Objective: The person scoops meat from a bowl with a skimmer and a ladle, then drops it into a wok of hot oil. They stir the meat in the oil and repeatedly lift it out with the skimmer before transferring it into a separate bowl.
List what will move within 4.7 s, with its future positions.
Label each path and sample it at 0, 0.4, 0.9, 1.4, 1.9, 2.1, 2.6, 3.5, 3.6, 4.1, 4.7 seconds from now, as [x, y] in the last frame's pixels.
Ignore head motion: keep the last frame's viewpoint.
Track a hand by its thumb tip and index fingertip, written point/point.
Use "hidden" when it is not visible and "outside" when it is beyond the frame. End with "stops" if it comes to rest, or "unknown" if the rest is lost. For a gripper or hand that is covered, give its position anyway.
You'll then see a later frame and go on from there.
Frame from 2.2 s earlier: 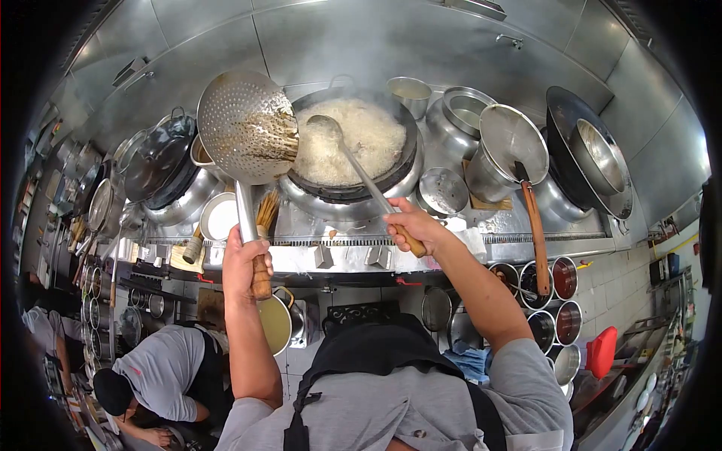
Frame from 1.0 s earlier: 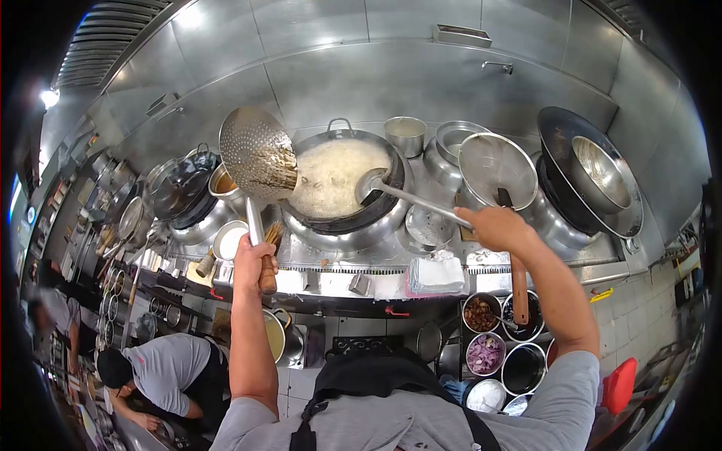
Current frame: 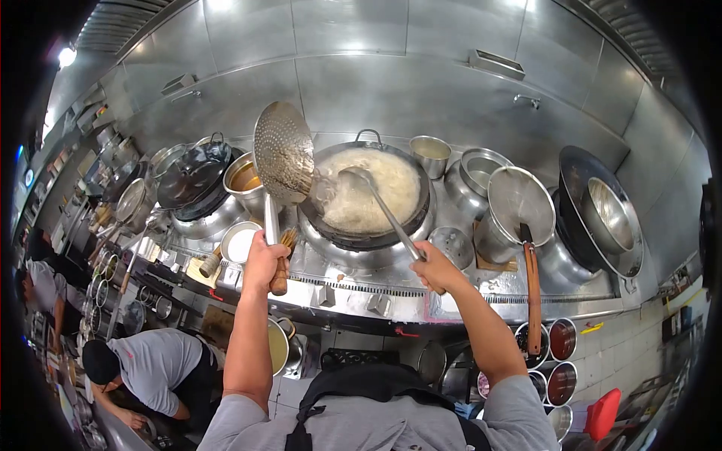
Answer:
perforated steel skimmer with wooden handle: [280, 176] [290, 154] [306, 168] [317, 184] [357, 192] [350, 188] [339, 176] [328, 169] [326, 170] [325, 173] [321, 122]
long steel ladle with wooden handle: [384, 209] [372, 157] [388, 172] [421, 197] [410, 219] [397, 206] [400, 169] [405, 221] [407, 217] [425, 198] [440, 171]
large scoop of fried meat pieces: hidden hidden hidden hidden [373, 179] [359, 179] [340, 161] [333, 155] [330, 157] [329, 155] [329, 97]
left hand: [286, 249]/[277, 233] [275, 210]/[268, 195] [286, 210]/[283, 201] [298, 222]/[296, 224] [341, 217]/[337, 220] [336, 219]/[337, 221] [325, 221]/[333, 218] [329, 203]/[326, 205] [326, 206]/[324, 208] [312, 220]/[315, 217] [306, 184]/[314, 174]
right hand: [414, 267]/[414, 248] [415, 194]/[407, 175] [427, 208]/[423, 191] [443, 244]/[445, 232] [410, 245]/[411, 241] [404, 255]/[409, 242] [415, 243]/[424, 216] [419, 284]/[418, 275] [412, 282]/[411, 268] [413, 278]/[429, 250] [420, 272]/[434, 247]

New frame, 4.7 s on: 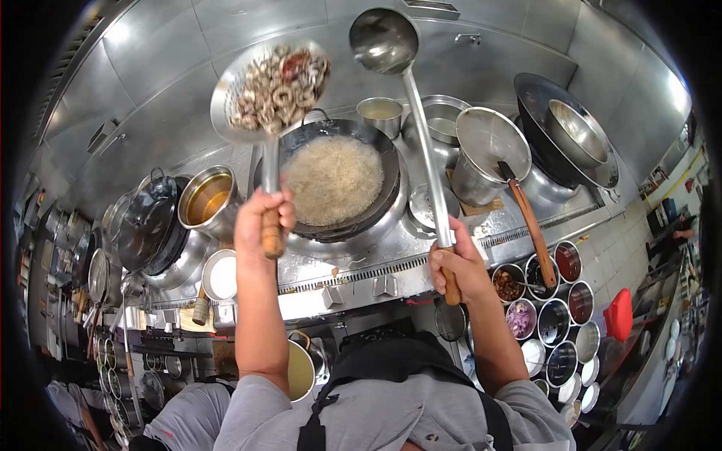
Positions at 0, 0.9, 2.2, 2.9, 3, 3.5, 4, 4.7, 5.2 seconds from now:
perforated steel skimmer with wooden handle: [271, 120] [264, 131] [307, 146] [568, 76] [581, 85] [595, 103] [537, 57] [263, 145] [281, 165]
long steel ladle with wooden handle: [424, 138] [396, 178] [348, 204] [594, 128] [606, 141] [624, 168] [570, 108] [339, 146] [370, 169]
large scoop of fried meat pieces: [278, 88] [272, 107] [326, 127] [601, 87] [604, 93] [614, 149] hidden hidden hidden
left hand: [278, 198]/[282, 182] [258, 197]/[270, 186] [286, 194]/[301, 190] [558, 79]/[557, 87] [573, 88]/[571, 92] [582, 120]/[574, 111] [533, 74]/[530, 75] [248, 204]/[241, 187] [273, 226]/[270, 215]
right hand: [436, 253]/[439, 220] [407, 277]/[418, 248] [365, 239]/[356, 234] [592, 146]/[592, 150] [603, 157]/[602, 159] [620, 179]/[619, 180] [573, 131]/[569, 126] [380, 183]/[375, 161] [418, 213]/[410, 188]

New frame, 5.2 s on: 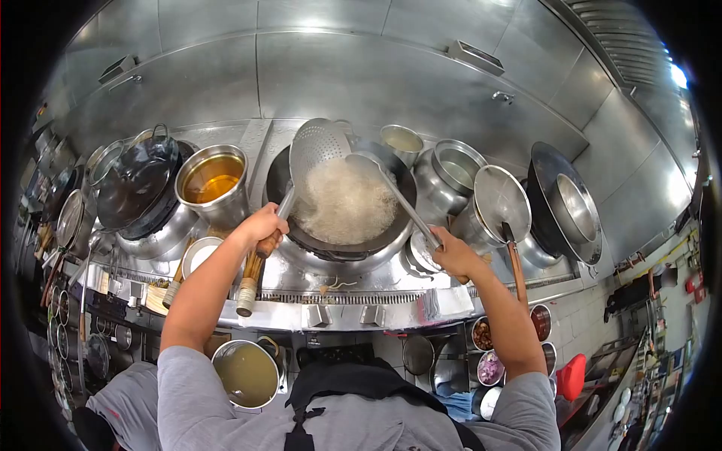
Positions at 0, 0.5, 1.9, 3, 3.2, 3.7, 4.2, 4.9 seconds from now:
perforated steel skimmer with wooden handle: [312, 167] [343, 203] [300, 158] [304, 150] [305, 152] [287, 164] [305, 177] [329, 178]
long steel ladle with wooden handle: [402, 201] [427, 230] [398, 218] [368, 245] [373, 257] [410, 244] [408, 196] [426, 185]
small scoop of fried meat pieces: hidden hidden [335, 151] [338, 141] [340, 144] [318, 157] [332, 159] [337, 164]
left hand: [287, 229]/[284, 216] [317, 254]/[313, 238] [274, 212]/[278, 209] [277, 207]/[287, 200] [275, 208]/[287, 202] [267, 222]/[265, 221] [301, 237]/[304, 230] [313, 232]/[317, 226]
right hand: [437, 257]/[432, 230] [454, 306]/[454, 276] [411, 276]/[412, 250] [407, 311]/[400, 284] [411, 313]/[398, 293] [436, 311]/[429, 286] [432, 287]/[434, 248] [426, 288]/[435, 252]

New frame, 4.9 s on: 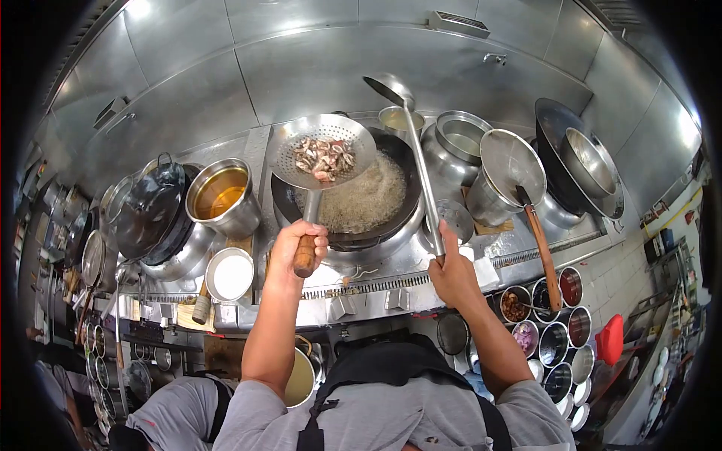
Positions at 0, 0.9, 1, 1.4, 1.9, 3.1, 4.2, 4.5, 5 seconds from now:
perforated steel skimmer with wooden handle: [320, 171] [484, 90] [526, 91] [607, 128] [609, 137] [323, 343] hidden hidden hidden
long steel ladle with wooden handle: [420, 160] [519, 144] [555, 144] [623, 179] [621, 194] [436, 318] hidden hidden hidden
small scoop of fried meat pieces: [324, 157] [520, 95] [558, 100] [611, 133] [612, 173] hidden hidden hidden hidden
left hand: [314, 227]/[319, 220] [461, 113]/[465, 119] [506, 106]/[508, 114] [601, 134]/[598, 132] [598, 154]/[597, 153] [393, 450]/[368, 412] unknown
right hand: [437, 265]/[441, 227] [528, 167]/[519, 163] [562, 165]/[549, 159] [616, 196]/[616, 192] [612, 218]/[615, 211] [517, 353]/[481, 330] unknown

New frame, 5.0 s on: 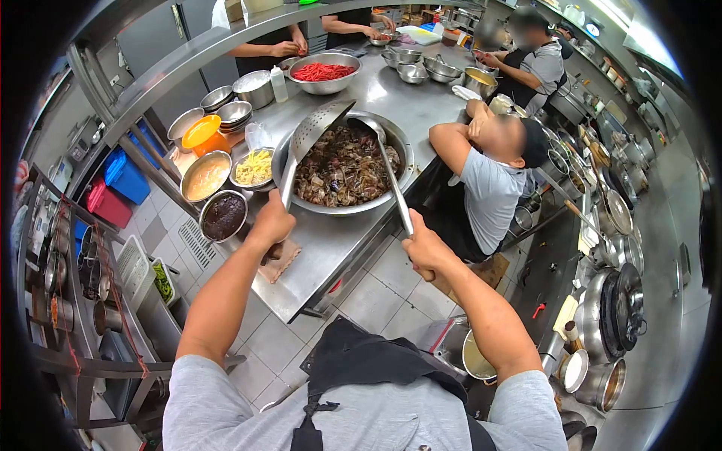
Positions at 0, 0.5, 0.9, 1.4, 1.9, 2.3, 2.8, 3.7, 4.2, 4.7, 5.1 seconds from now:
perforated steel skimmer with wooden handle: [311, 142] [300, 140] [310, 133] [297, 148] [294, 150] [293, 150] [306, 121] [399, 200] [585, 448] outside [593, 450]
long steel ladle with wooden handle: [390, 175] [384, 177] [383, 185] [369, 187] [345, 180] [362, 162] [397, 209] [445, 323] outside outside outside
scoop of dark marinated meat pieces: [336, 149] [330, 146] [334, 144] [323, 143] [305, 141] [310, 135] [311, 101] [395, 150] [585, 357] outside [580, 446]
left hand: [285, 217]/[278, 197] [295, 221]/[286, 203] [305, 213]/[296, 195] [318, 215]/[305, 206] [313, 206]/[312, 200] [295, 215]/[306, 204] [276, 196]/[302, 182] [323, 332]/[360, 293] outside outside outside/[570, 447]
right hand: [407, 242]/[413, 211] [391, 237]/[391, 211] [388, 239]/[384, 218] [369, 251]/[367, 225] [357, 265]/[356, 228] [406, 254]/[406, 211] [393, 279]/[393, 248] [448, 412]/[433, 363] outside outside outside

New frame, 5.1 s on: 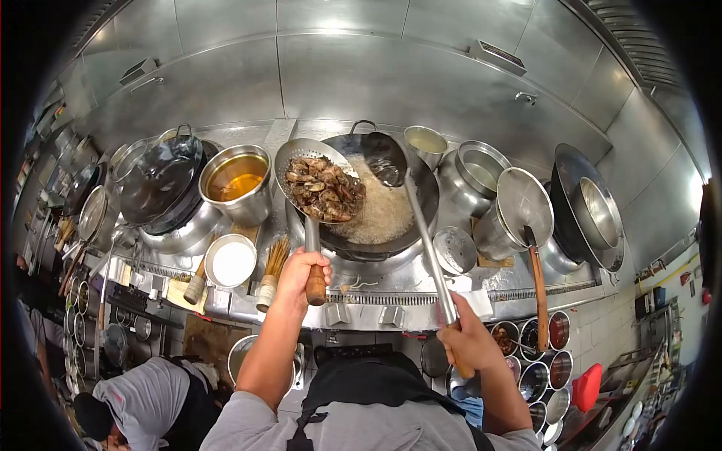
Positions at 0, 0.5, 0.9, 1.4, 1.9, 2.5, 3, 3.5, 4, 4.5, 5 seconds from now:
perforated steel skimmer with wooden handle: [317, 196] [326, 208] [344, 216] [328, 213] [305, 204] [371, 205] [403, 189] [336, 187] [314, 184] [320, 185] [320, 180]
long steel ladle with wooden handle: [420, 223] [402, 218] [406, 235] [406, 241] [380, 239] [436, 242] [455, 239] [411, 241] [393, 237] [464, 261] [478, 289]
scoop of dark marinated meat pieces: [324, 188] [337, 194] [338, 205] [327, 200] [315, 194] [372, 198] [398, 185] [355, 196] [347, 203] [383, 206] [383, 206]
left hand: [324, 259]/[318, 252] [331, 266]/[328, 263] [347, 270]/[344, 274] [328, 271]/[325, 274] [311, 268]/[308, 271] [365, 266]/[362, 269] [394, 242]/[393, 246] [337, 260]/[324, 249] [322, 261]/[304, 245] [326, 264]/[314, 253] [321, 259]/[312, 248]
right hand: [441, 332]/[441, 293] [426, 297]/[427, 264] [436, 305]/[431, 271] [434, 310]/[431, 273] [419, 325]/[412, 288] [454, 318]/[455, 282] [456, 311]/[465, 278] [429, 315]/[430, 282] [412, 306]/[413, 269] [460, 340]/[474, 307] [471, 338]/[480, 321]

